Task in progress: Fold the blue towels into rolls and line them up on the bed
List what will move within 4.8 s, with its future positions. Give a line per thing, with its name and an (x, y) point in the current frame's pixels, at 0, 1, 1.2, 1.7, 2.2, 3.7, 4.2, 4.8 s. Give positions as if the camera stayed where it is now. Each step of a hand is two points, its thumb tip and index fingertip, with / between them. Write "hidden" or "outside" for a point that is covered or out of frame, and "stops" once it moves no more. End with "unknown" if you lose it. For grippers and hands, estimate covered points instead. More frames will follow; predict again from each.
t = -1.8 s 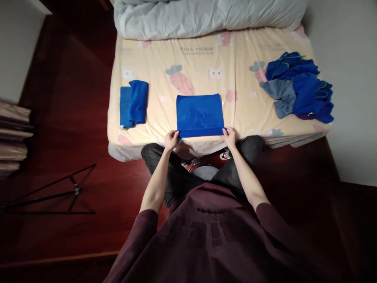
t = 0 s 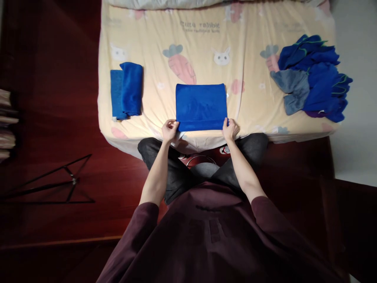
left hand: (178, 122)/(176, 122) (184, 131)/(182, 125) (186, 132)/(185, 123) (182, 125)/(181, 121) (180, 121)/(179, 121) (179, 120)/(174, 117) (180, 122)/(178, 118) (182, 126)/(179, 117)
right hand: (227, 118)/(225, 123) (221, 126)/(220, 122) (219, 130)/(216, 124) (222, 123)/(221, 119) (222, 122)/(221, 119) (224, 118)/(224, 115) (222, 120)/(221, 115) (220, 126)/(221, 113)

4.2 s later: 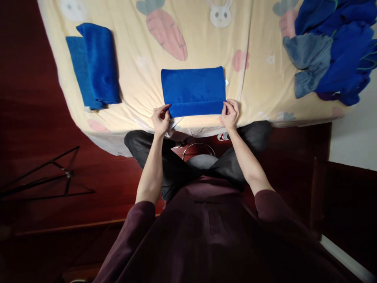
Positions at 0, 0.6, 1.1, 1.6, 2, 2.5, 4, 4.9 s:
blue towel: (194, 92) (194, 92) (194, 91) (193, 90) (193, 92) (193, 97) (194, 97) (196, 105)
left hand: (170, 110)/(168, 105) (174, 115)/(169, 103) (171, 110)/(169, 104) (166, 109)/(166, 104) (163, 107)/(164, 107) (162, 106)/(164, 107) (173, 109)/(170, 103) (169, 116)/(170, 110)
right hand: (220, 106)/(220, 99) (218, 113)/(220, 97) (225, 111)/(221, 97) (226, 108)/(222, 97) (224, 104)/(222, 101) (223, 104)/(222, 105) (222, 107)/(218, 99) (225, 115)/(219, 107)

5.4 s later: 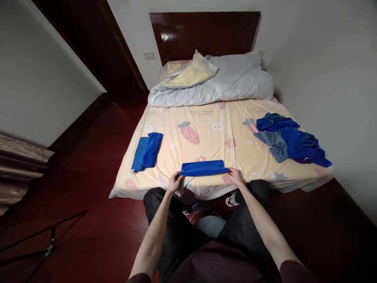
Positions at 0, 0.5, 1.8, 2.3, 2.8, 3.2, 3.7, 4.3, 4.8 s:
blue towel: (203, 168) (203, 170) (201, 169) (202, 168) (201, 168) (194, 160) (153, 153) (158, 147) (159, 145)
left hand: (183, 175)/(183, 172) (181, 172)/(182, 173) (192, 177)/(193, 169) (198, 179)/(197, 176) (196, 162)/(196, 165) (194, 159)/(191, 157) (160, 152)/(155, 141) (173, 163)/(163, 157) (170, 164)/(161, 158)
right hand: (225, 173)/(223, 170) (223, 170)/(225, 171) (214, 170)/(210, 164) (214, 169)/(209, 167) (213, 173)/(210, 166) (194, 172)/(195, 164) (148, 161)/(154, 154) (138, 149)/(149, 142) (139, 144)/(151, 137)

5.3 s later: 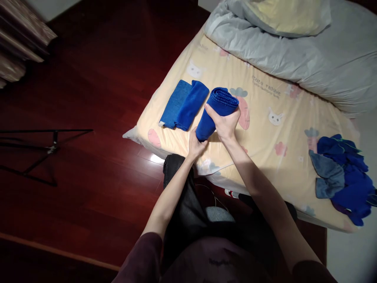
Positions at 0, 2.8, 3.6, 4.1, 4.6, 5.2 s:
blue towel: (214, 112) (203, 108) stops
blue towel: (355, 186) hidden (294, 236) (298, 229) (282, 227) (278, 230)

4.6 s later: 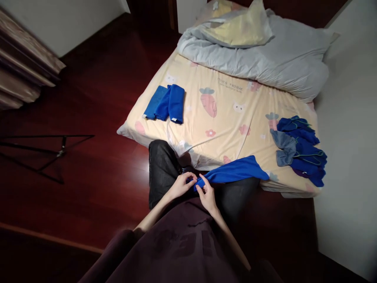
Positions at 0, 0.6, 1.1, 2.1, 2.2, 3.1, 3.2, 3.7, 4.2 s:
blue towel: (231, 173) (229, 175) (229, 175) (213, 196) (210, 197) (179, 189) (172, 188) (187, 179) (190, 178)
left hand: (197, 180)/(197, 179) (191, 188)/(203, 187) (187, 177)/(188, 177) (166, 182)/(166, 182) (164, 181)/(164, 182) (111, 178)/(119, 177) (100, 179)/(108, 177) (91, 173)/(107, 165) (87, 165)/(100, 165)
right hand: (197, 185)/(198, 175) (202, 189)/(201, 186) (203, 192)/(209, 193) (218, 213)/(225, 216) (221, 222)/(229, 223) (221, 210)/(218, 212) (220, 208)/(218, 210) (265, 189)/(264, 186) (285, 194)/(285, 194)

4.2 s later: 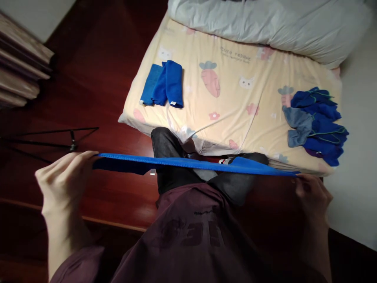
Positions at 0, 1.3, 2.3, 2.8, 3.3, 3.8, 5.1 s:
blue towel: (194, 164) (307, 99) (242, 124) (274, 114) stops
left hand: (88, 157)/(100, 156) (167, 60)/(173, 60) (177, 130)/(180, 133) (212, 122)/(215, 114) (212, 124)/(213, 117) (211, 124)/(213, 117) (213, 122)/(212, 113)
right hand: (296, 177)/(297, 176) (376, 111)/(359, 122) (275, 156)/(274, 157) (215, 121)/(217, 108) (214, 125)/(215, 117) (262, 136)/(265, 130) (265, 137)/(269, 130)

